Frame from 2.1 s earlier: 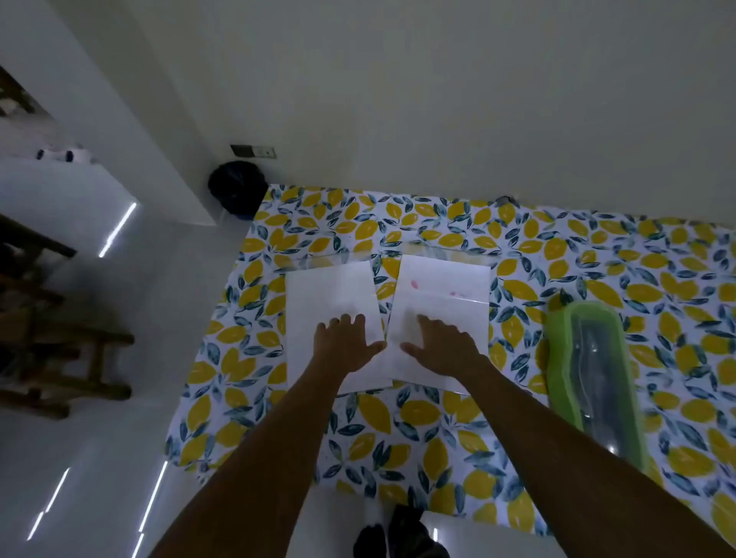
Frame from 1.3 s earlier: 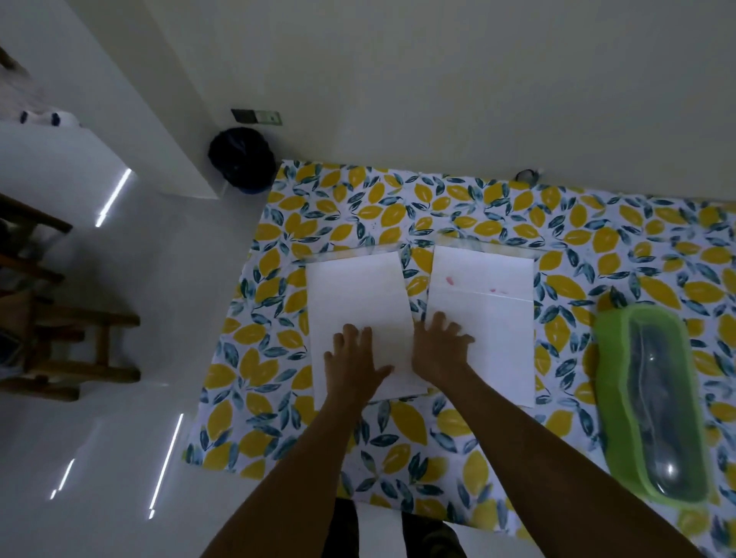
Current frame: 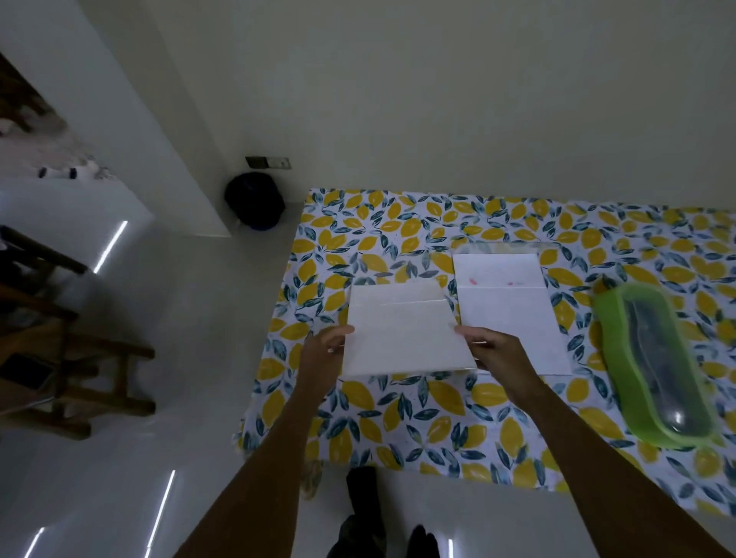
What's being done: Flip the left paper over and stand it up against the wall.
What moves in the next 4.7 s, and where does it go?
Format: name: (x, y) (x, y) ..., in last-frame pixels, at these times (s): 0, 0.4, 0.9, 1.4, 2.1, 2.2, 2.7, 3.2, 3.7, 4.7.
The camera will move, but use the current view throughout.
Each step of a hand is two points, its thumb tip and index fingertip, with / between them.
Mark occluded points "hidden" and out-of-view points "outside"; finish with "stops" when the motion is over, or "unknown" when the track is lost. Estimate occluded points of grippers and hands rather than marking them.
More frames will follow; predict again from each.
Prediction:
Thai food menu in clear stand: (403, 330) (408, 297) (399, 251) (398, 241) stops
Chinese food menu in clear stand: (509, 311) (509, 311) (509, 311) (509, 311) (509, 311) (509, 311) (509, 311) (540, 323) (569, 299) (534, 270)
left hand: (338, 348)/(349, 335) (356, 306)/(358, 307) (347, 241)/(345, 259) (348, 241)/(348, 252) (406, 316)/(381, 300) (430, 325)/(407, 310) (484, 352)/(470, 340) (498, 331)/(480, 329) (522, 282)/(503, 290) (496, 222)/(482, 227)
right hand: (463, 345)/(458, 329) (464, 306)/(460, 300) (455, 238)/(461, 251) (449, 261)/(457, 246) (492, 305)/(500, 287) (510, 312)/(516, 295) (560, 353)/(563, 342) (622, 355)/(617, 350) (680, 298)/(663, 297) (624, 235)/(617, 234)

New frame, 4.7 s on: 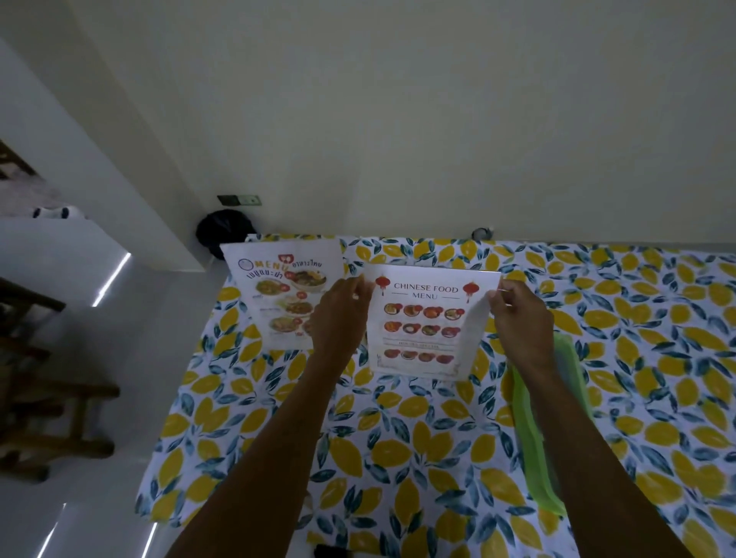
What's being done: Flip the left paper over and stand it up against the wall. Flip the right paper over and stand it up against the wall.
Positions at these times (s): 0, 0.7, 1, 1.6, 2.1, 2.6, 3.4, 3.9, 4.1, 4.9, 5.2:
Thai food menu in clear stand: (287, 296) (287, 296) (287, 296) (287, 269) (263, 191) (265, 198) (269, 202) (267, 208) stops
left hand: (367, 283)/(363, 286) (265, 314)/(251, 305) (264, 323)/(232, 301) (257, 298)/(244, 295) (239, 230)/(232, 224) (243, 233)/(243, 227) (243, 229)/(234, 230) (239, 238)/(217, 224) (241, 254)/(214, 234) (352, 387)/(317, 337) (377, 384)/(342, 341)
right hand: (495, 294)/(494, 292) (322, 326)/(341, 298) (319, 340)/(358, 316) (323, 300)/(341, 291) (301, 231)/(314, 229) (301, 235)/(309, 236) (305, 240)/(318, 240) (290, 262)/(308, 238) (272, 276)/(290, 248) (414, 411)/(432, 361) (470, 413)/(490, 373)

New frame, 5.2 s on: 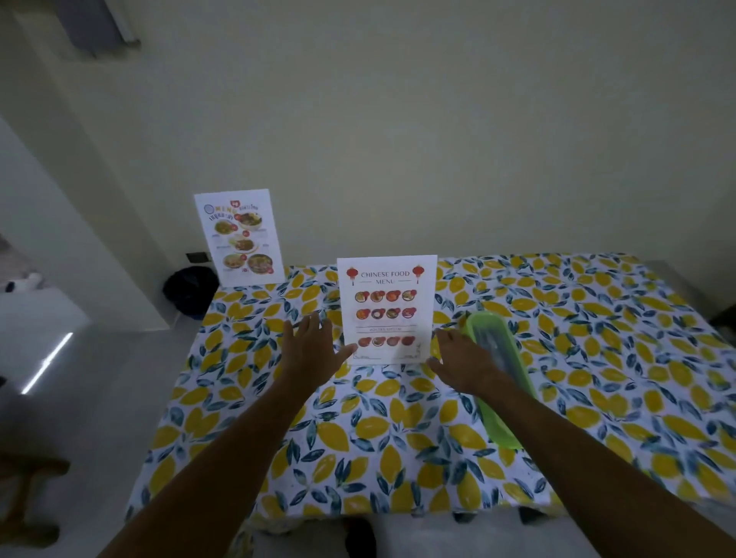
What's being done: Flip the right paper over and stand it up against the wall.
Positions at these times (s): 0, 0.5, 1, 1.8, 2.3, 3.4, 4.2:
Chinese food menu in clear stand: (386, 311) (386, 311) (392, 287) (522, 266) (633, 254) (643, 210) (618, 219)
left hand: (354, 344)/(323, 320) (352, 328)/(333, 313) (356, 298)/(343, 293) (472, 284)/(452, 276) (575, 265)/(557, 255) (613, 220)/(597, 218) (592, 233)/(577, 231)
right hand: (428, 358)/(440, 330) (421, 334)/(436, 324) (425, 307)/(439, 308) (571, 294)/(587, 295) (680, 290)/(702, 295) (675, 226)/(687, 228) (649, 236)/(657, 239)

